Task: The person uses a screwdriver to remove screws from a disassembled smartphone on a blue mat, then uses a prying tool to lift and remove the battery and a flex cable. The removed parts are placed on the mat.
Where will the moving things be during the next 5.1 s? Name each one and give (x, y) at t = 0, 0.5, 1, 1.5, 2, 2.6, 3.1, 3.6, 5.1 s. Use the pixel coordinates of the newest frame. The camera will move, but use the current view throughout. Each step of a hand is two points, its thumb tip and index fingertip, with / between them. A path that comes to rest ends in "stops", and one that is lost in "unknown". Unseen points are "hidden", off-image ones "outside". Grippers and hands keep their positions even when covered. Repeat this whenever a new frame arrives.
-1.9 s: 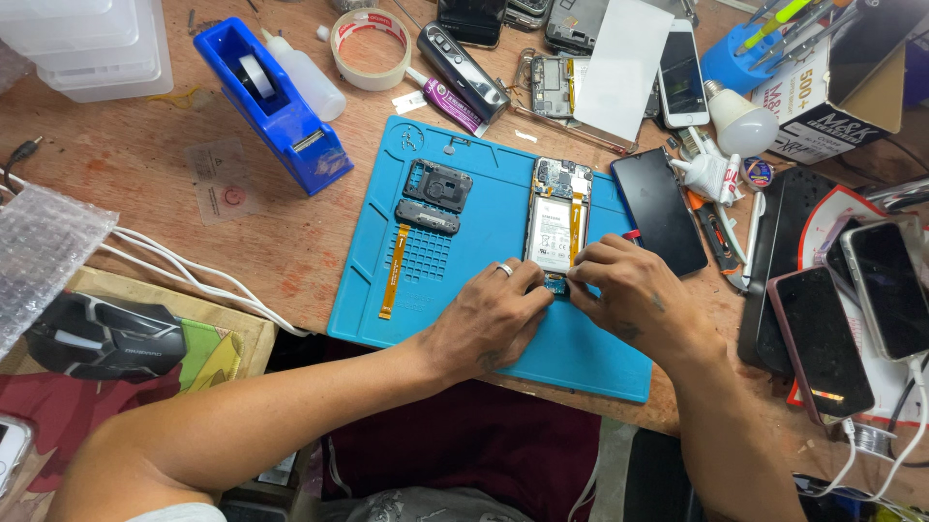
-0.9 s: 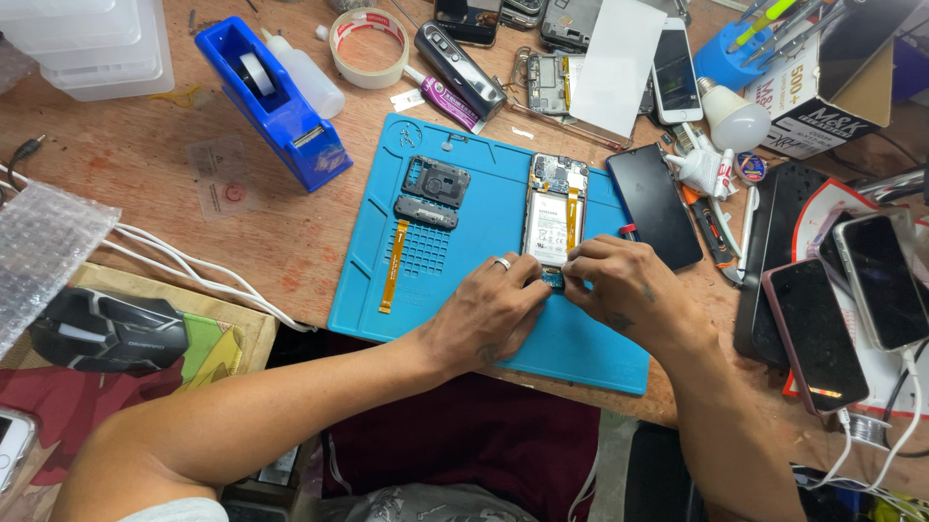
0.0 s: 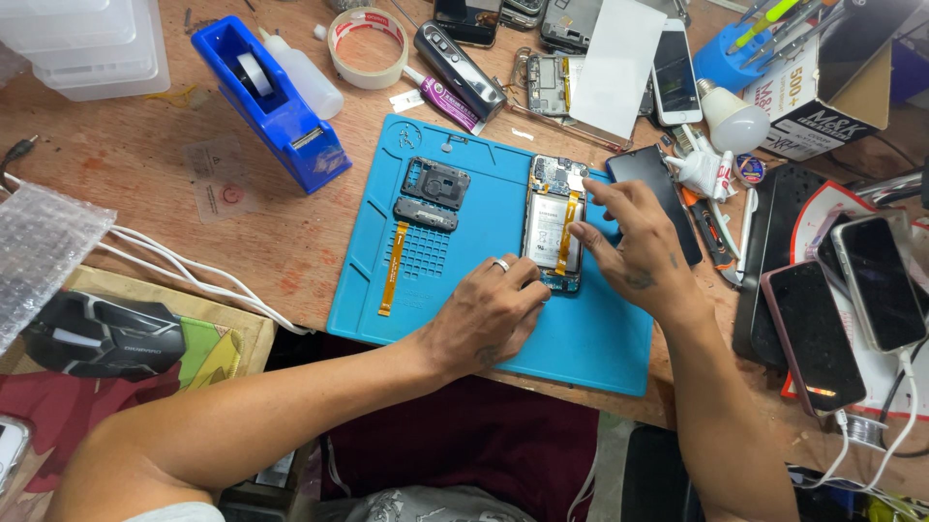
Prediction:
orange flex cable: (566, 236) (570, 244) (564, 253) (482, 285) (411, 272) stops
left hand: (534, 307)/(538, 300) (535, 309)/(537, 301) (547, 372)/(547, 362) (544, 374)/(549, 363) (538, 373)/(555, 356) (543, 375)/(545, 362) (539, 367)/(536, 361) (527, 314)/(531, 273) (521, 316)/(530, 270)
right hand: (573, 227)/(584, 182) (555, 235)/(578, 195) (579, 223)/(589, 214) (507, 252)/(508, 235) (420, 241)/(416, 223) (530, 167)/(531, 148) (591, 244)/(589, 227) (566, 294)/(571, 252) (548, 293)/(552, 269)

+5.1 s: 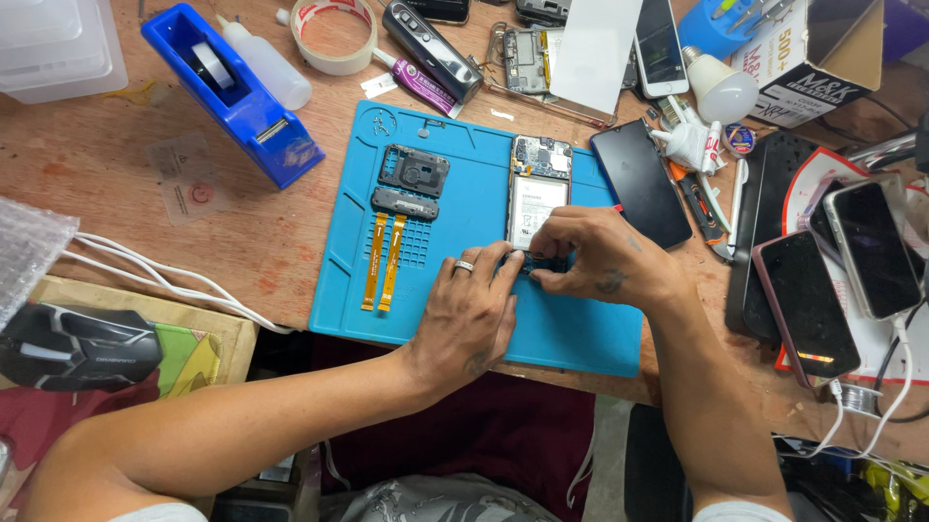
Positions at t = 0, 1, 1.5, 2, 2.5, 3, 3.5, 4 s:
left hand: (508, 304)/(515, 256) (531, 281)/(530, 274) (538, 283)/(532, 275) (533, 281)/(538, 268) (508, 266)/(525, 246) (509, 273)/(523, 251) (509, 277)/(520, 255) (527, 283)/(525, 252)
right hand: (535, 279)/(538, 254) (584, 231)/(585, 212) (583, 249)/(586, 234) (549, 284)/(550, 261) (550, 279)/(559, 273) (542, 279)/(547, 273) (541, 291)/(542, 275) (548, 277)/(556, 273)

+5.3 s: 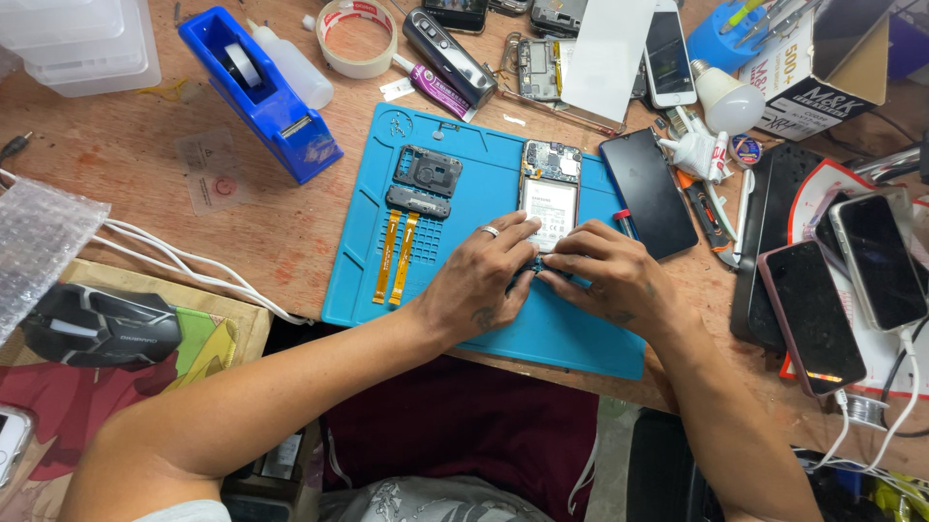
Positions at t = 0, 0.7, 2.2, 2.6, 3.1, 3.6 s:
small blue-green circuit board: (540, 264) (544, 262) (554, 259) (554, 249) (592, 225) (629, 201)
left hand: (526, 277)/(534, 250) (532, 277)/(538, 251) (538, 260)/(536, 259) (541, 263)/(544, 244) (543, 261)/(542, 241) (542, 269)/(542, 257)
right hand: (545, 277)/(547, 261) (552, 271)/(556, 262) (567, 269)/(555, 251) (576, 252)/(569, 239) (605, 219)/(604, 210) (628, 203)/(636, 193)

